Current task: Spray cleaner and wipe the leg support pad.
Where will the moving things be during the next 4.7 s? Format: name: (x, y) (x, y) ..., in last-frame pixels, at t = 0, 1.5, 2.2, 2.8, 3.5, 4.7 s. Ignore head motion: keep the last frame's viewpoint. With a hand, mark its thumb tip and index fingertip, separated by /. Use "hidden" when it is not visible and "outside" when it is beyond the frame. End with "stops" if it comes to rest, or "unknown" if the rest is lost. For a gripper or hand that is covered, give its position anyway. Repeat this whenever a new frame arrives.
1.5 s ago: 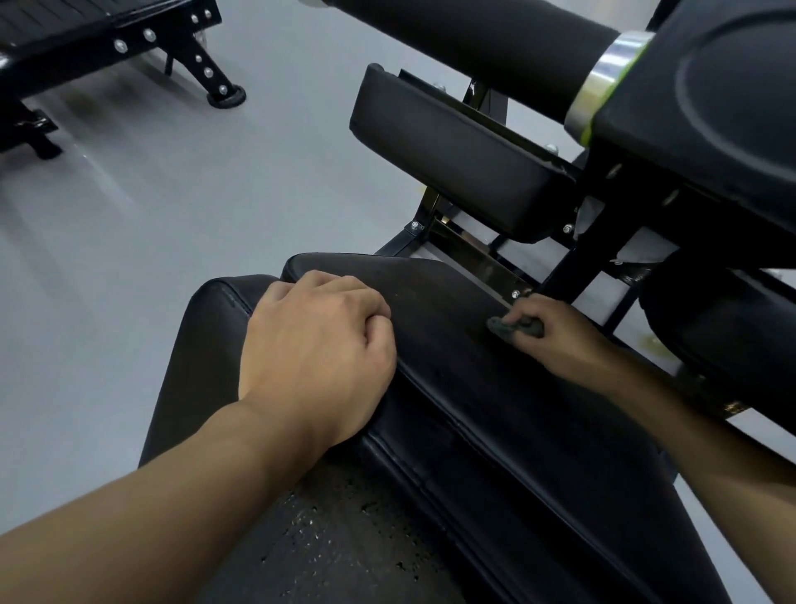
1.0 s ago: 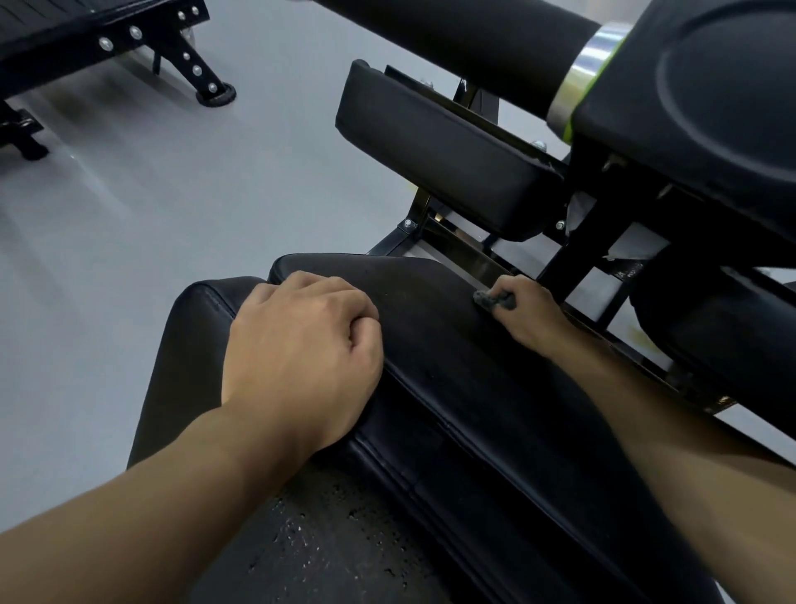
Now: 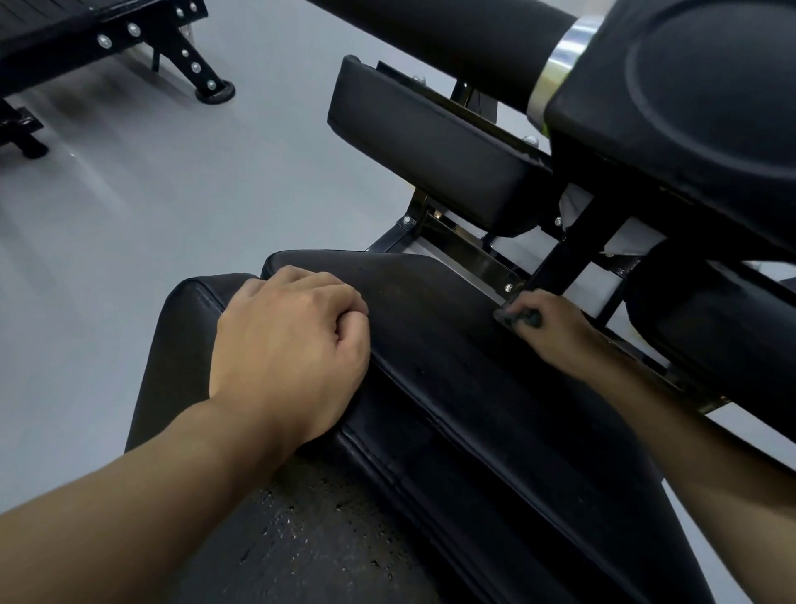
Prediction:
small gray cloth: (516, 318) (481, 322) (472, 334) (485, 372) (485, 402) (492, 369)
left hand: (342, 306)/(364, 328) (338, 302)/(363, 319) (338, 299)/(363, 317) (379, 364)/(408, 353) (359, 364)/(388, 372) (349, 360)/(385, 377)
right hand: (513, 321)/(506, 318) (486, 332)/(465, 326) (473, 342)/(454, 336) (479, 379)/(461, 377) (473, 408)/(462, 413) (488, 377)/(473, 377)

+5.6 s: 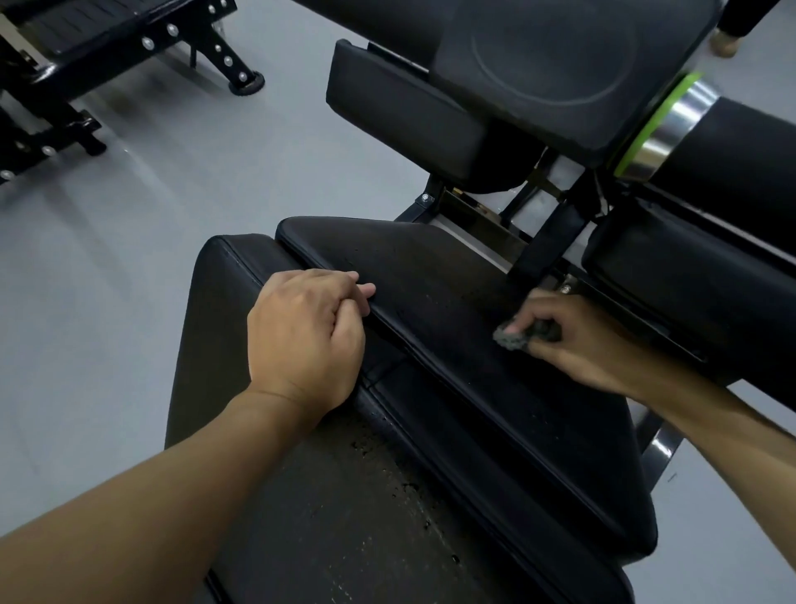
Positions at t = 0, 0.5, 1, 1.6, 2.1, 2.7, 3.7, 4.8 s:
small gray cloth: (525, 334) (505, 296) (525, 300) (516, 275) (551, 306) (537, 298) (508, 293) (493, 314)
right hand: (517, 346)/(510, 340) (506, 303)/(492, 300) (532, 306)/(519, 299) (526, 282)/(511, 276) (552, 312)/(539, 308) (541, 305)/(529, 302) (512, 298)/(498, 296) (492, 322)/(480, 317)

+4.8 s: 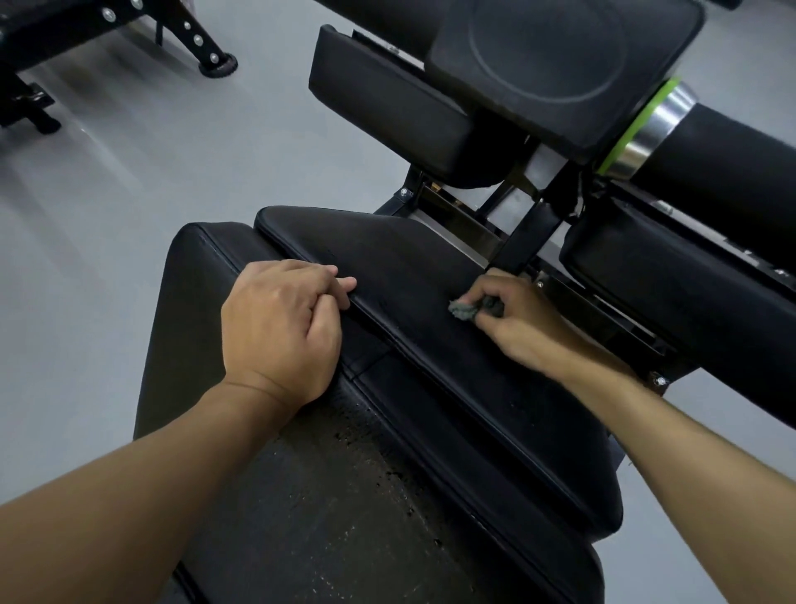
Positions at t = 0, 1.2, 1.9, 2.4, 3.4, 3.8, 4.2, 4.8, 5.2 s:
small gray cloth: (473, 308) (472, 362) (528, 396) (477, 335) (509, 346) (501, 329) (494, 310) (528, 333) (523, 320)
left hand: (317, 290)/(347, 304) (316, 284)/(344, 302) (396, 324)/(414, 332) (399, 319)/(410, 330) stops
right hand: (471, 315)/(460, 311) (462, 364)/(450, 368) (516, 401)/(502, 405) (474, 341)/(457, 342) (503, 349)/(491, 350) (498, 335)/(483, 331) (492, 315)/(478, 317) (526, 340)/(512, 331) (521, 327)/(508, 320)

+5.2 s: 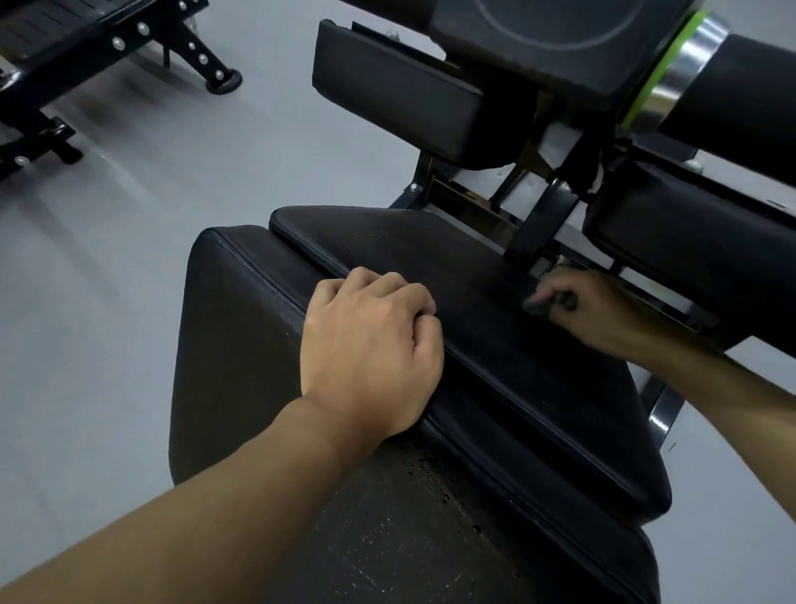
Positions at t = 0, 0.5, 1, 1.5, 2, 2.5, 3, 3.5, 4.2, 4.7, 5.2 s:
small gray cloth: (547, 303) (528, 276) (542, 280) (543, 273) (547, 276) (572, 310) (545, 291) (569, 330) (558, 339) (530, 319) (544, 353)
right hand: (545, 309)/(531, 303) (530, 282)/(515, 278) (542, 286)/(529, 282) (550, 282)/(537, 276) (556, 286)/(540, 284) (569, 319)/(557, 313) (546, 301)/(531, 297) (564, 342)/(551, 337) (557, 349)/(545, 347) (533, 324)/(514, 321) (548, 363)/(526, 363)

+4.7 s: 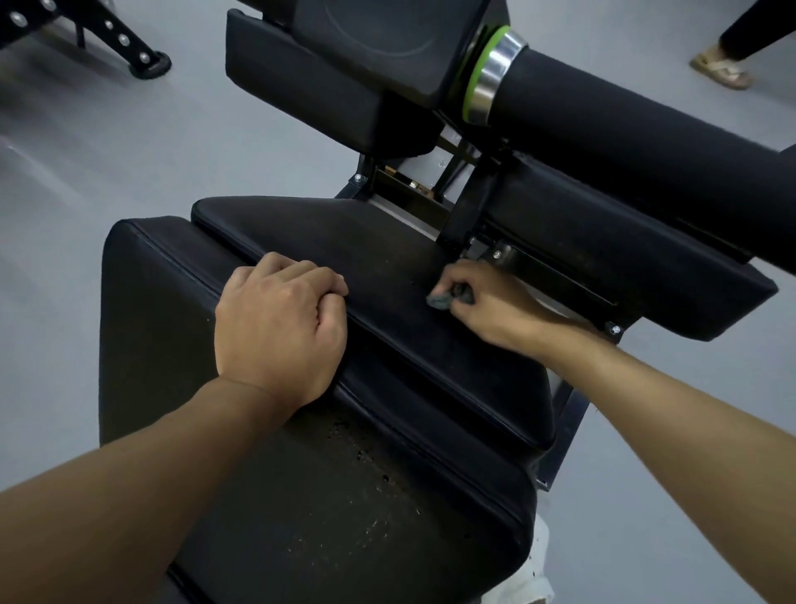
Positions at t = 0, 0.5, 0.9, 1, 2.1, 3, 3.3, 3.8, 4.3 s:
small gray cloth: (448, 296) (457, 326) (468, 350) (453, 331) (454, 343) (491, 342) (480, 316) (510, 329) (496, 296)
left hand: (325, 285)/(346, 295) (322, 284)/(342, 296) (321, 285)/(343, 299) (321, 284)/(343, 299) (323, 281)/(337, 302) (400, 311)/(391, 303) stops
right hand: (452, 302)/(432, 300) (462, 335)/(440, 335) (470, 357)/(450, 358) (452, 338)/(431, 337) (454, 345)/(431, 348) (487, 348)/(473, 352) (479, 322)/(464, 324) (506, 336)/(488, 336) (497, 303)/(477, 302)

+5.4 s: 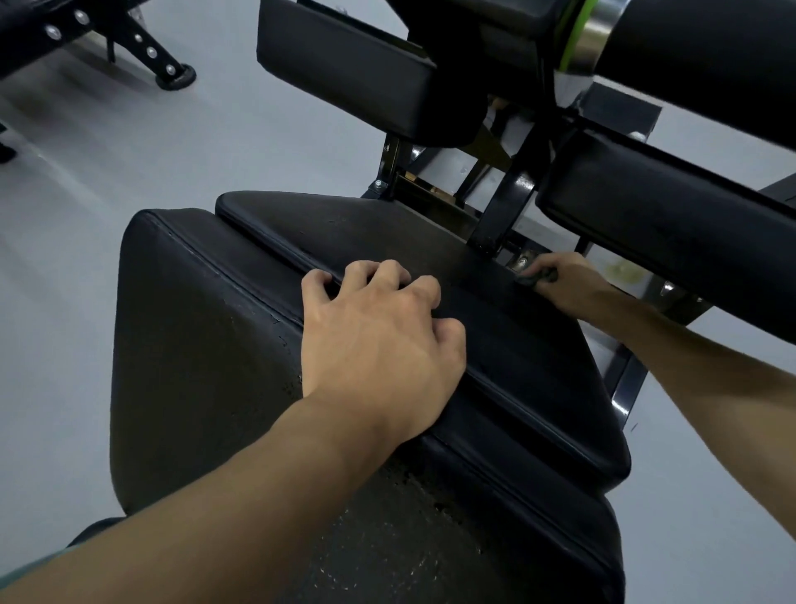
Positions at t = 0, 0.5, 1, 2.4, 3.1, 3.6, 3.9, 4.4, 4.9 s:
small gray cloth: (536, 276) (552, 289) (569, 321) (569, 359) (556, 377) (548, 384) (581, 396) (557, 311) (564, 318)
left hand: (443, 305)/(436, 306) (442, 306)/(435, 305) (440, 307)/(434, 307) (436, 307)/(432, 310) (430, 303)/(431, 309) stops
right hand: (540, 284)/(523, 280) (559, 299)/(535, 294) (568, 326)/(544, 320) (557, 360)/(541, 365) (548, 375)/(526, 384) (551, 387)/(519, 393) (577, 398)/(556, 407) (563, 319)/(540, 314) (565, 319)/(540, 312)

